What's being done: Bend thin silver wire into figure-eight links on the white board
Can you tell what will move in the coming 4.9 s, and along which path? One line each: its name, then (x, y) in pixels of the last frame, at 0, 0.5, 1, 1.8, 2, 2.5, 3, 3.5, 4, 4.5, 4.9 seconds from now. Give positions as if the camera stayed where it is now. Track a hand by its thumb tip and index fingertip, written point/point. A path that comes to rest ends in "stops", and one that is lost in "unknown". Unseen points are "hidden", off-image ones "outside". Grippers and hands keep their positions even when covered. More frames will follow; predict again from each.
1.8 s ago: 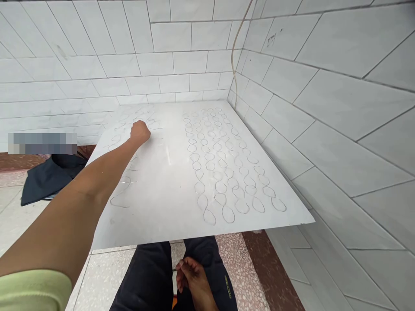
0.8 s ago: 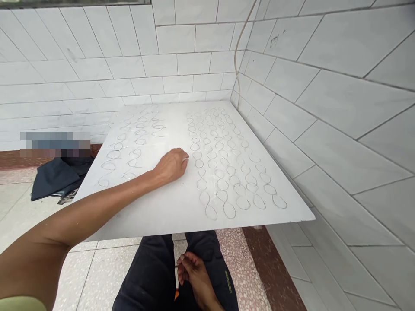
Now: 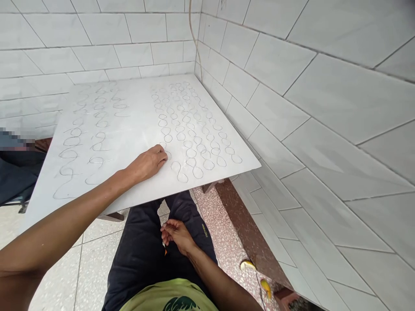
thin silver wire link: (169, 153) (153, 197) (153, 211) (152, 225) (154, 222) (150, 218) (148, 218) (143, 218) (145, 217) (146, 223) (146, 226)
left hand: (165, 161)/(167, 164) (143, 211)/(155, 204) (146, 230)/(149, 220) (143, 233)/(148, 225) (148, 232)/(152, 234) (150, 226)/(154, 234) (151, 228)/(154, 236) (146, 228)/(149, 235) (146, 227)/(150, 234) (135, 224)/(141, 218) (132, 220)/(132, 232)
right hand: (163, 223)/(162, 230) (168, 214)/(160, 221) (156, 219)/(154, 228) (161, 220)/(160, 234) (162, 224)/(159, 220) (160, 225)/(157, 224) (159, 217)/(162, 218) (157, 219)/(159, 219) (154, 219)/(159, 222) (158, 222)/(161, 226) (158, 229)/(161, 232)

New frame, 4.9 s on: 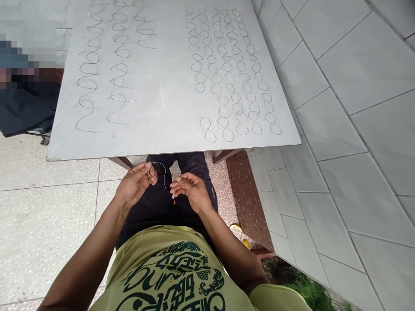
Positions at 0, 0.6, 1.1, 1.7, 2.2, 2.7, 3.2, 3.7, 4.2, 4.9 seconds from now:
thin silver wire link: (164, 174) (165, 173) (165, 176) (167, 170) (161, 168) (151, 131) (140, 50) (141, 52) (145, 53) (145, 53)
thin silver wire link: (200, 82) (200, 82) (200, 82) (200, 82) (200, 82) (200, 82) (200, 82) (200, 82) (196, 77) (167, 129)
left hand: (152, 164)/(152, 175) (157, 164)/(163, 165) (150, 172)/(158, 160) (151, 174)/(150, 166) (163, 179)/(166, 179) (150, 145)/(153, 145) (135, 50)/(138, 62) (135, 45)/(137, 54) (184, 81)/(189, 78) (168, 156)/(174, 142)
right hand: (176, 178)/(177, 182) (178, 177)/(178, 182) (178, 180)/(178, 184) (181, 177)/(181, 181) (177, 180)/(175, 183) (185, 180)/(179, 186) (183, 180)/(179, 188) (182, 178)/(178, 186) (180, 178)/(176, 185) (177, 179)/(174, 185)

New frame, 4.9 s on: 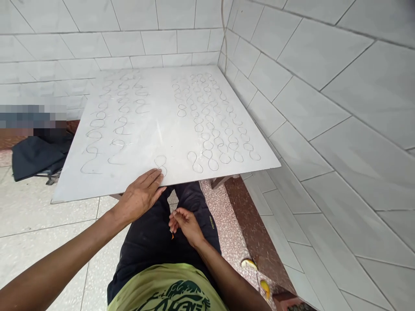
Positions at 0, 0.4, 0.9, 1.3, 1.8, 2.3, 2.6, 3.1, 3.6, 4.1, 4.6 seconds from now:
thin silver wire link: (161, 166) (161, 177) (162, 194) (162, 198) (156, 203) (157, 202) (156, 200) (158, 203) stops
left hand: (162, 190)/(167, 176) (153, 199)/(166, 191) (161, 203)/(159, 198) (162, 204)/(162, 205) (159, 206)/(159, 207) (160, 207)/(160, 207) (157, 205)/(158, 204) (145, 196)/(145, 207) (142, 193)/(148, 206) (146, 195)/(152, 195) (148, 193)/(154, 195)
right hand: (173, 211)/(171, 218) (170, 189)/(167, 195) (165, 200)/(163, 208) (166, 203)/(169, 211) (172, 193)/(167, 205) (171, 196)/(170, 200) (170, 200)/(166, 210) (174, 199)/(168, 214) (175, 200)/(169, 214) (172, 203)/(165, 217) (171, 205)/(165, 219)

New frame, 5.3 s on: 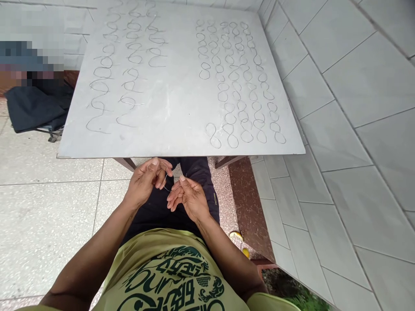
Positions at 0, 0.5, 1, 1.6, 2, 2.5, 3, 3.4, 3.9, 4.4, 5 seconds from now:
thin silver wire link: (166, 177) (167, 176) (170, 166) (172, 167) (169, 167) (170, 163) (157, 89) (157, 81) (156, 73) stops
thin silver wire link: (205, 71) (205, 71) (205, 71) (205, 71) (205, 71) (205, 71) (205, 71) (205, 71) (205, 71) (204, 66) (183, 119)
left hand: (159, 160)/(172, 166) (153, 158)/(168, 163) (171, 176)/(171, 174) (171, 174)/(171, 176) (171, 173)/(169, 175) (171, 171)/(170, 172) (152, 94)/(154, 102) unknown
right hand: (184, 176)/(174, 189) (185, 176)/(174, 189) (188, 170)/(175, 180) (179, 172)/(175, 185) (180, 171)/(174, 182) (185, 170)/(178, 179) (185, 177)/(176, 186) (185, 183)/(178, 193) (191, 183)/(184, 192) (189, 184)/(183, 194) (188, 180)/(183, 189)

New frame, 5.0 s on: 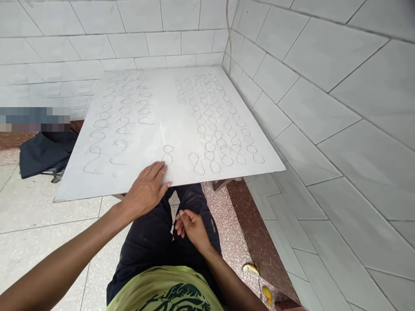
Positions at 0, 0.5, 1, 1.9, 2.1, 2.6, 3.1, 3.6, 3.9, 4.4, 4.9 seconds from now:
thin silver wire link: (168, 155) (164, 174) (160, 183) (160, 204) (163, 203) (166, 207) (164, 206) (166, 209) (158, 202) (161, 203) (162, 203)
left hand: (170, 184)/(170, 166) (159, 200)/(170, 188) (156, 195)/(161, 194) (156, 202)/(154, 201) (161, 205)/(160, 205) (170, 217)/(168, 217) (169, 215)/(166, 215) (164, 217)/(164, 218) (163, 211)/(162, 211) (155, 198)/(159, 198) (152, 195)/(157, 197)
right hand: (180, 210)/(177, 220) (173, 193)/(168, 200) (176, 196)/(179, 186) (164, 211)/(165, 211) (165, 211)/(167, 212) (168, 209)/(173, 214) (178, 196)/(172, 212) (176, 196)/(173, 215) (173, 201)/(169, 211) (170, 206)/(170, 217) (170, 209)/(174, 220)

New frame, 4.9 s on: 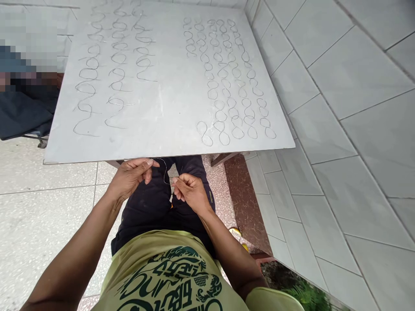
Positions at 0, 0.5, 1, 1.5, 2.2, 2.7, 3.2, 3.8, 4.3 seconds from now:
thin silver wire link: (165, 172) (167, 169) (164, 172) (164, 172) (167, 180) (167, 179) (162, 170) (154, 152) (146, 93)
left hand: (154, 162)/(159, 165) (159, 171)/(166, 167) (165, 185)/(169, 176) (165, 181)/(167, 172) (147, 159)/(161, 168) (130, 161)/(163, 163) (166, 178)/(168, 174) (158, 172)/(160, 162) (139, 89)/(142, 91)
right hand: (173, 178)/(176, 189) (177, 175)/(176, 185) (171, 181)/(172, 191) (173, 179)/(174, 190) (174, 182)/(174, 192) (175, 182)/(174, 191) (174, 182)/(172, 191) (167, 188)/(163, 196) (168, 192)/(167, 201)

